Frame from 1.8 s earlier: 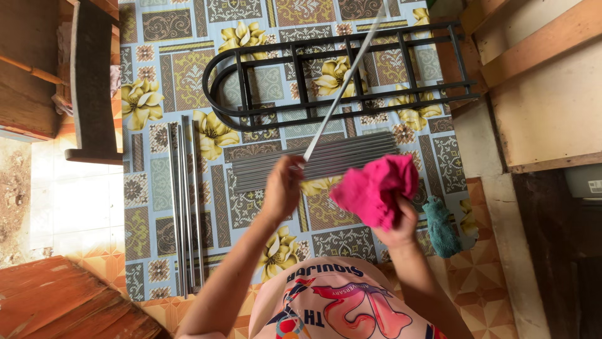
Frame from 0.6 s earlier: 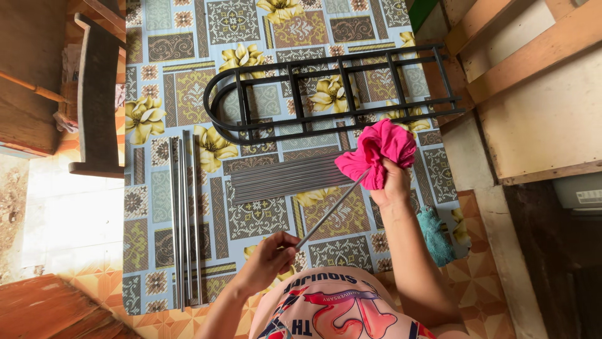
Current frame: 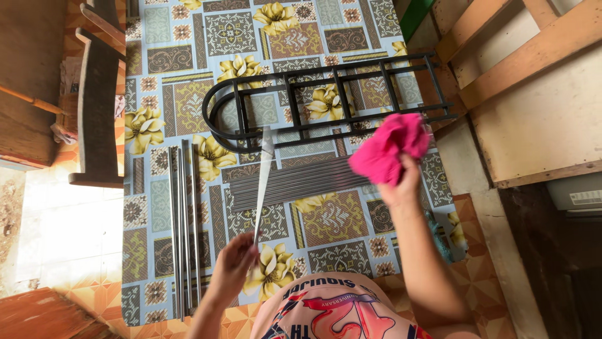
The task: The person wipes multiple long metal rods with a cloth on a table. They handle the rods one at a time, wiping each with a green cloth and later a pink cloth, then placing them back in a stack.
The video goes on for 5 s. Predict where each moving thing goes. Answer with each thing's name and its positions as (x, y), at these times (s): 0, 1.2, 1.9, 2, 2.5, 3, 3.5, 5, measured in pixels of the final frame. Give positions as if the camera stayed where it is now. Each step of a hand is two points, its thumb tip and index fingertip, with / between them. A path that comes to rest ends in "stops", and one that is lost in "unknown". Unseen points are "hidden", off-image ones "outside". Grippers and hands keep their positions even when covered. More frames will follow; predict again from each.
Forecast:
pink cloth: (390, 149) (308, 222) (353, 234) (362, 230) (361, 221) (358, 223) (353, 224) (358, 158)
long silver metal rod: (262, 193) (290, 192) (162, 166) (146, 173) (159, 234) (159, 236) (169, 233) (169, 233)
left hand: (258, 249)/(261, 239) (274, 168)/(283, 171) (167, 171)/(171, 163) (161, 182)/(163, 173) (160, 217)/(158, 210) (159, 217)/(156, 211) (260, 173)/(260, 164) (305, 241)/(306, 236)
right hand: (398, 150)/(395, 133) (304, 231)/(300, 201) (355, 243)/(343, 211) (364, 236)/(357, 204) (365, 224)/(360, 203) (361, 225)/(357, 207) (358, 228)/(352, 211) (362, 154)/(359, 147)

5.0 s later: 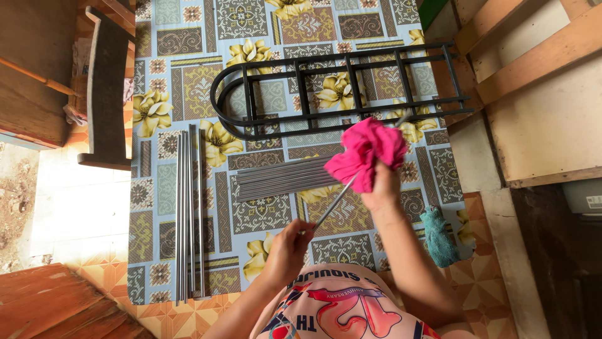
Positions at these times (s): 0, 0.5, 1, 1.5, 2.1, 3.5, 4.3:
pink cloth: (369, 153) (415, 131) (328, 174) (308, 198) (339, 234) (384, 210) (343, 177)
long silver metal rod: (353, 180) (349, 197) (316, 142) (300, 189) (171, 155) (162, 221) (162, 221)
left hand: (311, 234)/(312, 228) (280, 257)/(285, 252) (320, 211)/(319, 204) (280, 161)/(291, 162) (171, 154)/(181, 146) (267, 171)/(267, 164) (326, 195)/(326, 189)
right hand: (372, 149)/(370, 141) (423, 132)/(416, 117) (334, 172)/(326, 156) (307, 200)/(299, 181) (345, 239)/(330, 214) (393, 209)/(385, 195) (355, 187)/(339, 170)

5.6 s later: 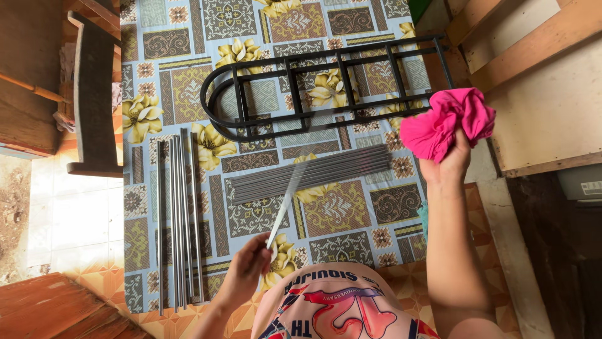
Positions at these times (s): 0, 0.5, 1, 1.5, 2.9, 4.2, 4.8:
pink cloth: (447, 122) (311, 180) (304, 199) (355, 216) (388, 195) (373, 182) (370, 156)
long silver metal rod: (292, 191) (297, 159) (278, 168) (160, 180) (169, 229) hidden hidden
long silver metal rod: hidden hidden hidden hidden hidden (328, 107) (370, 153)
left hand: (270, 251)/(276, 240) (316, 215)/(315, 215) (267, 157)/(276, 160) (164, 183)/(163, 170) (163, 221)/(163, 213) (305, 190)/(307, 179) (327, 213)/(328, 206)
right hand: (459, 118)/(443, 105) (311, 188)/(308, 171) (304, 214)/(300, 186) (359, 223)/(351, 203) (393, 201)/(392, 184) (385, 191)/(377, 169) (363, 162)/(374, 147)

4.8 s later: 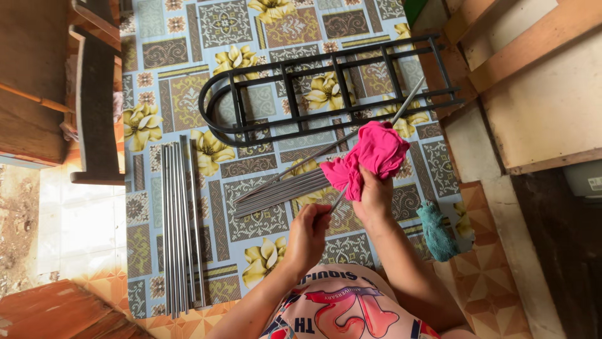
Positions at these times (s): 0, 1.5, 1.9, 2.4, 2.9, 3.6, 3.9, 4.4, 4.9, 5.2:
pink cloth: (370, 158) (324, 187) (317, 204) (337, 229) (365, 211) (364, 213) (366, 212) (351, 184) (341, 170) (378, 153)
long silver metal rod: (370, 155) (308, 169) (289, 176) (200, 163) (187, 225) (192, 225) hidden hidden hidden hidden
long silver metal rod: hidden hidden hidden hidden hidden hidden hidden (323, 118) (346, 152) (347, 186)
left hand: (328, 216)/(328, 209) (289, 185)/(296, 187) (278, 161)/(285, 163) (204, 165)/(212, 165) (189, 214)/(187, 220) (219, 191)/(211, 191) (269, 180)/(264, 178) (305, 195)/(307, 187) (319, 206)/(318, 204) (309, 232)/(309, 228)
right hand: (362, 164)/(373, 149) (320, 195)/(315, 179) (314, 216)/(306, 197) (344, 240)/(336, 213) (368, 221)/(361, 202) (368, 221)/(363, 204) (373, 217)/(366, 204) (354, 195)/(349, 176) (336, 173)/(340, 162) (372, 151)/(375, 137)

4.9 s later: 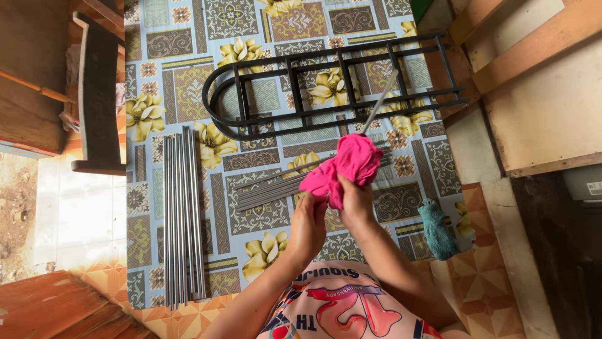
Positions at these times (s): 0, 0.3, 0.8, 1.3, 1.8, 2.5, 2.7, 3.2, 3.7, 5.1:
pink cloth: (345, 169) (382, 152) (428, 134) (321, 175) (310, 194) (354, 221) (375, 207) (368, 208) (377, 201) (343, 174)
long silver metal rod: (352, 151) (352, 184) (354, 200) (302, 136) (287, 171) (201, 172) (192, 190) (202, 221) (205, 215) (205, 215)
left hand: (323, 204)/(322, 202) (313, 230)/(312, 225) (292, 256)/(295, 254) (316, 203)/(315, 195) (281, 156)/(292, 156) (203, 166)/(207, 154) (201, 199)/(197, 190) (210, 213)/(202, 204) (256, 184)/(254, 175) (324, 199)/(321, 198)
right hand: (340, 172)/(344, 161) (376, 150)/(380, 136) (432, 130)/(429, 123) (318, 184)/(314, 170) (310, 206)/(303, 182) (357, 231)/(349, 208) (379, 216)/(373, 197) (372, 218)/(366, 199) (381, 208)/(378, 191) (335, 182)/(339, 169)

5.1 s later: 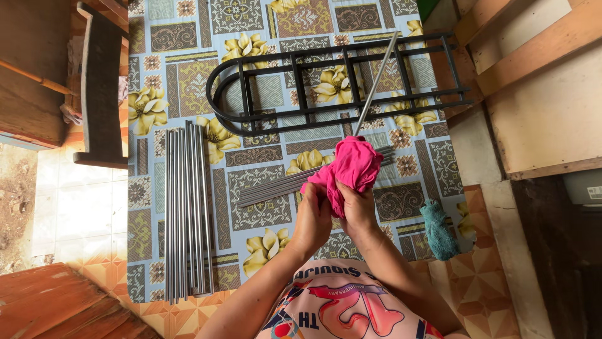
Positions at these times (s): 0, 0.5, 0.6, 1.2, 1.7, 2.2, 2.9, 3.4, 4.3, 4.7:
pink cloth: (347, 171) (405, 150) (429, 144) (449, 129) (336, 174) (312, 198) (344, 214) (361, 205) (380, 201) (381, 193)
long silver metal rod: (357, 132) (368, 185) (365, 200) (274, 156) (317, 135) (279, 161) (207, 160) (214, 208) stops
long silver metal rod: hidden hidden hidden hidden hidden hidden hidden hidden (318, 168) (326, 149)
left hand: (328, 197)/(325, 195) (317, 242)/(312, 241) (308, 254)/(306, 248) (278, 231)/(280, 222) (304, 192)/(307, 192) (278, 154)/(286, 158) (217, 175)/(212, 173) (219, 207)/(214, 208) (269, 185)/(269, 183) (284, 185)/(283, 184)
right hand: (339, 180)/(343, 167) (402, 148)/(404, 137) (426, 146)/(426, 132) (454, 131)/(449, 116) (331, 181)/(327, 164) (308, 212)/(305, 191) (341, 225)/(337, 206) (360, 214)/(358, 196) (381, 205)/(382, 193) (391, 196)/(382, 178)

